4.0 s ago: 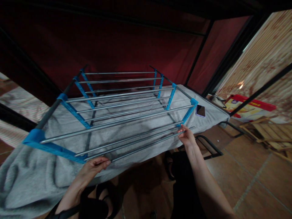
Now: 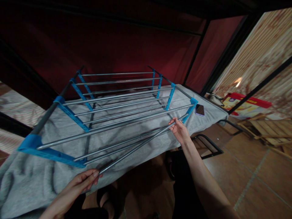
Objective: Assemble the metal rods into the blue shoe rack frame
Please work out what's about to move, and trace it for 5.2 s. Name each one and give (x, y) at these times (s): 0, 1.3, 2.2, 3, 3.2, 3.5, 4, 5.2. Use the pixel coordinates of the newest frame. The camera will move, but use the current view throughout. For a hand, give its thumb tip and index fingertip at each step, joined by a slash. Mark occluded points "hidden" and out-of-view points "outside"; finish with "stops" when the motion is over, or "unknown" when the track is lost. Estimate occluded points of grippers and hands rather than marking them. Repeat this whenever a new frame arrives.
silver metal rod: (146, 142) (142, 139) (137, 133) (133, 134) (132, 134) (129, 135) (123, 135) (114, 138)
blue and metal shoe rack: (127, 109) (127, 109) (127, 109) (127, 109) (126, 109) (124, 109) (122, 109) (117, 110)
left hand: (98, 175)/(97, 180) (80, 165)/(79, 164) unknown
right hand: (175, 119)/(175, 120) (167, 125)/(164, 125) (165, 123)/(165, 124) (165, 123)/(166, 124) (166, 122)/(164, 123) (152, 133)/(149, 134) (125, 145)/(121, 146) (63, 161)/(54, 158)

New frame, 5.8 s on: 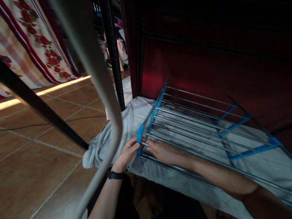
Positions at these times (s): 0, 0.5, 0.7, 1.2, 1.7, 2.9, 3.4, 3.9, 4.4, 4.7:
silver metal rod: (191, 161) (192, 161) (191, 161) (191, 163) (199, 167) (215, 173) (214, 168) (214, 170) (216, 172) (216, 172)
blue and metal shoe rack: (189, 128) (190, 127) (190, 127) (190, 128) (195, 130) (205, 134) (203, 131) stops
left hand: (140, 144)/(143, 141) (140, 143)/(144, 142) (140, 144)/(144, 143) (141, 144)/(144, 142) (142, 146)/(143, 140) (150, 134)/(149, 122) (151, 128)/(149, 118) (144, 121)/(150, 124) stops
right hand: (146, 150)/(143, 146) (147, 150)/(142, 148) (146, 150)/(142, 146) (144, 149)/(143, 147) (152, 162)/(145, 149) (206, 166)/(197, 156) (190, 158)/(183, 151) (185, 156)/(178, 150) (186, 155)/(179, 149) (187, 155)/(180, 149)

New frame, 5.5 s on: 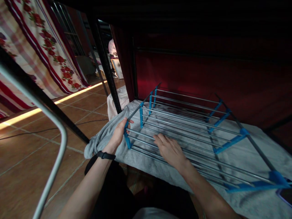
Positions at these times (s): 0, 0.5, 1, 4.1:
silver metal rod: (177, 155) (177, 155) (177, 155) (183, 155)
right hand: (157, 143)/(153, 138) (158, 143)/(153, 138) (155, 142)/(155, 142) (152, 139)/(154, 139)

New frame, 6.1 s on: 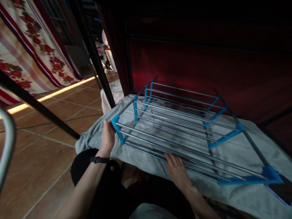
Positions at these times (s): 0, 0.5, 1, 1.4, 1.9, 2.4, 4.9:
left hand: (104, 122)/(116, 122) (124, 146)/(123, 145) (124, 143)/(123, 143) (125, 140)/(126, 141) (125, 143)/(126, 141) (125, 147)/(127, 142) (126, 141)/(127, 137)
right hand: (170, 164)/(165, 155) (169, 161)/(164, 155) (161, 157)/(159, 154) (162, 158)/(160, 154) (162, 159)/(160, 155) (160, 163)/(153, 156) (159, 159)/(157, 154)

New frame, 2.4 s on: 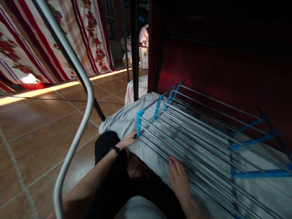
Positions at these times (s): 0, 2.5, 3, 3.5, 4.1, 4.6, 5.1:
left hand: (140, 140)/(142, 136) (141, 134)/(143, 132) (142, 135)/(143, 130) unknown
right hand: (171, 169)/(166, 160) (170, 164)/(169, 158) (170, 166)/(168, 159) (190, 201)/(185, 193) outside outside outside/(243, 217)

